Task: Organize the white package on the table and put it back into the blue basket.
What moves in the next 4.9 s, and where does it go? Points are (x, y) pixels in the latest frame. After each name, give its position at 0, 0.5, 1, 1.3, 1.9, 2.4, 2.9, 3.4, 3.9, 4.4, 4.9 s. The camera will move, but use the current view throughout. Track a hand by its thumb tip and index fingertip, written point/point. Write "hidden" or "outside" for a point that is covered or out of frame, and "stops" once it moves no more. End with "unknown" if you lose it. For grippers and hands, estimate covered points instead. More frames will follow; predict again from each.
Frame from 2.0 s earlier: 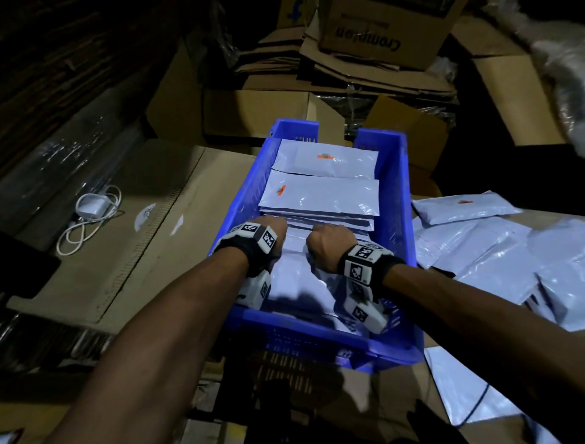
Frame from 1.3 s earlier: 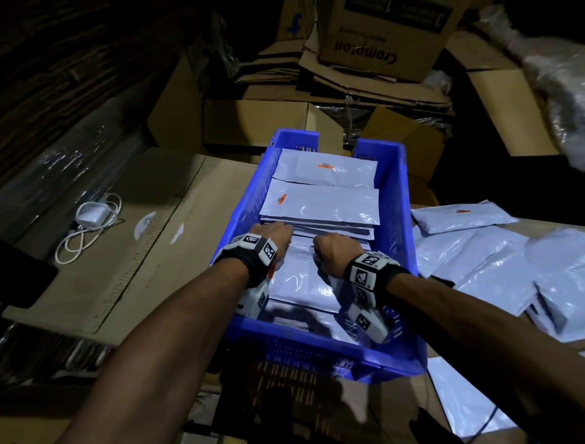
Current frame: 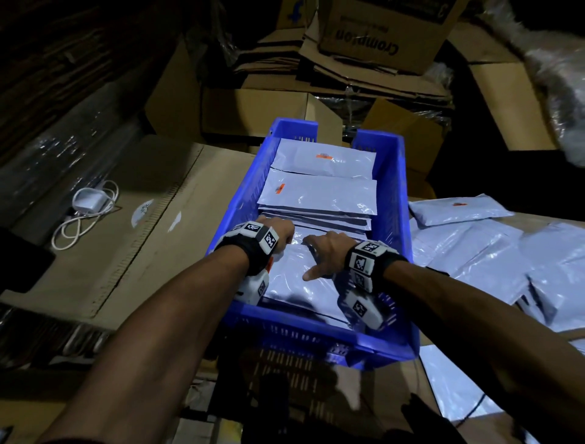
white package with orange label: (302, 277) (293, 279) (294, 284) (293, 284) (287, 290) (290, 294) (289, 296) (292, 295) (291, 291) (293, 296) (288, 297)
left hand: (275, 246)/(287, 242) (268, 217)/(261, 213) (251, 248)/(222, 227) (246, 245)/(219, 227) (242, 246)/(219, 230) stops
right hand: (303, 280)/(312, 253) (303, 283)/(308, 256) (300, 285)/(297, 250) (297, 284)/(287, 245) (293, 291)/(283, 253) (292, 302)/(289, 276) (290, 308)/(283, 289) (293, 304)/(288, 286) (296, 299)/(289, 280) (280, 308)/(272, 269) (284, 301)/(279, 266)

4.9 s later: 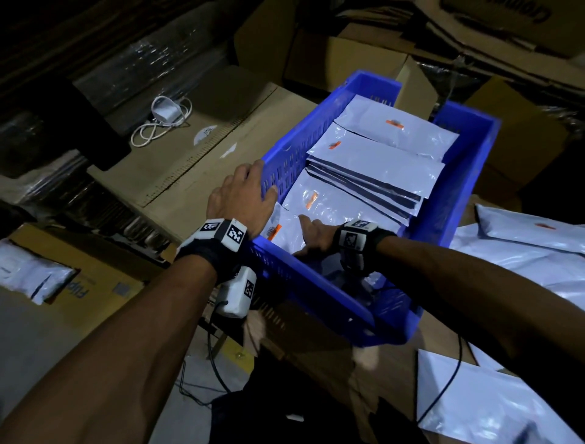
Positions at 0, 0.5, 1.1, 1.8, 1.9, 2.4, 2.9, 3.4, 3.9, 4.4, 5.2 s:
right hand: (301, 253)/(309, 221) (290, 225)/(308, 201) (329, 207)/(335, 206) (330, 219)/(335, 211) (331, 218)/(335, 211) (323, 208)/(321, 195) (329, 208)/(330, 192) (330, 210)/(332, 203) (319, 215)/(327, 202) (322, 199)/(326, 190) (323, 219)/(325, 201)

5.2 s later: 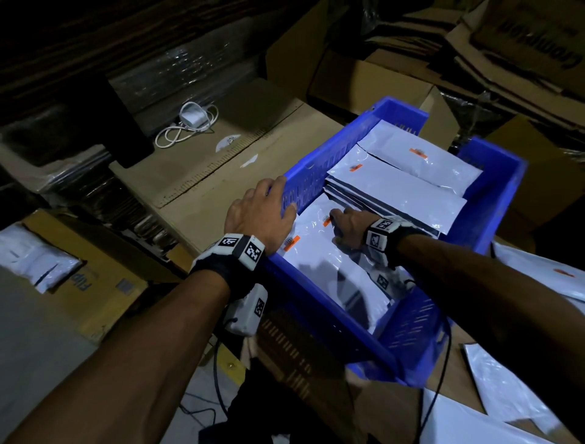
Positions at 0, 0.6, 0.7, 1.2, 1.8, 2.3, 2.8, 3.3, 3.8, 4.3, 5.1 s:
white package with orange label: (475, 426) (475, 426) (475, 426) (475, 426) (475, 426) (482, 432) (502, 413) outside outside outside outside
left hand: (291, 202)/(281, 174) (289, 202)/(279, 179) (290, 204)/(280, 184) (438, 262)/(402, 247) outside outside/(500, 425) (523, 441)/(514, 425) outside outside outside outside
right hand: (337, 239)/(340, 222) (342, 218)/(343, 206) (357, 213)/(358, 199) (492, 292)/(486, 271) outside outside outside outside outside outside outside

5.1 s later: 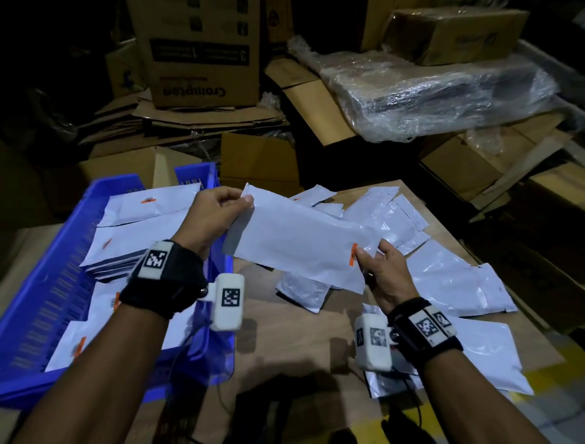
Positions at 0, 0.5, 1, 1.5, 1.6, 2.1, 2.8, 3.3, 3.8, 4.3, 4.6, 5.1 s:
white package with orange label: (300, 238) (302, 243) (293, 223) (304, 229) (299, 228) (182, 240) (116, 318) (122, 340) (120, 341) (114, 337) stops
glossy white package with orange label: (306, 286) (306, 286) (306, 286) (306, 286) (306, 286) (306, 286) (306, 286) (306, 286) (306, 286) (306, 286) (306, 286) (316, 261)
left hand: (249, 195)/(250, 195) (246, 200)/(249, 201) (228, 185)/(232, 188) (251, 223)/(246, 212) (237, 238)/(231, 229) (82, 322)/(73, 319) (9, 342)/(4, 308) (7, 345)/(3, 307) (5, 341)/outside (64, 298)/(67, 297) (225, 231)/(217, 227) (302, 266)/(287, 260)
right hand: (357, 249)/(356, 237) (377, 222)/(363, 236) (358, 242)/(360, 247) (315, 223)/(311, 220) (308, 221)/(305, 215) (192, 228)/(184, 219) (118, 302)/(116, 293) (120, 332)/(114, 316) (109, 332)/(120, 316) (171, 258)/(177, 249) (304, 246)/(310, 232) (339, 262)/(348, 257)

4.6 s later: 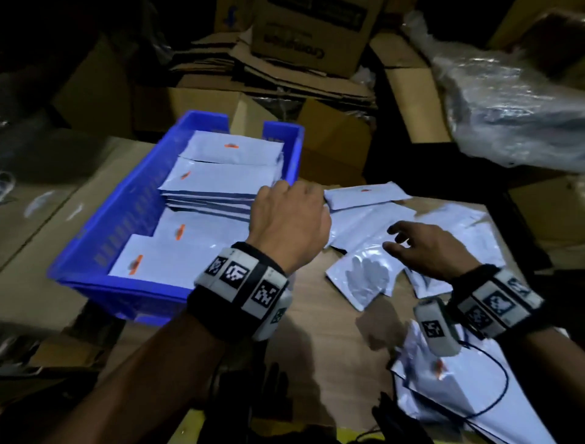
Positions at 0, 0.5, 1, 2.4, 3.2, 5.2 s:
glossy white package with orange label: (370, 265) (375, 261) (376, 263) (396, 217) (361, 231) (184, 175)
left hand: (328, 206)/(316, 198) (362, 260)/(347, 250) (362, 272)/(354, 263) (342, 194)/(338, 180) (303, 169)/(302, 194) (163, 224)/(165, 223)
right hand: (385, 245)/(392, 232) (401, 271)/(414, 269) (393, 265)/(401, 270) (447, 253)/(439, 237) (441, 220)/(414, 221) (245, 230)/(241, 233)

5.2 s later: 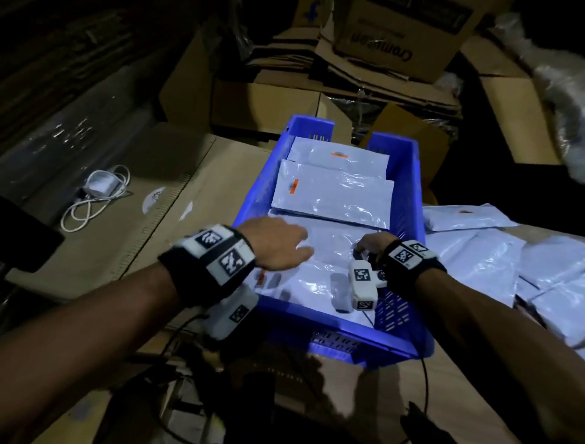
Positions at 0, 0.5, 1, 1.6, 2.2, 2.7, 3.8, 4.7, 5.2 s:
left hand: (312, 246)/(301, 240) (322, 230)/(322, 214) (315, 208)/(332, 197) (316, 211)/(331, 189) (272, 184)/(267, 166) (266, 202)/(266, 172) (315, 208)/(321, 182) (319, 204)/(319, 189) (321, 203)/(328, 185)
right hand: (361, 249)/(354, 251) (358, 251)/(357, 253) (359, 243)/(362, 244) (356, 242)/(356, 246) (340, 216)/(339, 186) (345, 225)/(324, 190) (338, 220)/(341, 186) (334, 218)/(341, 197) (348, 185)/(347, 157)

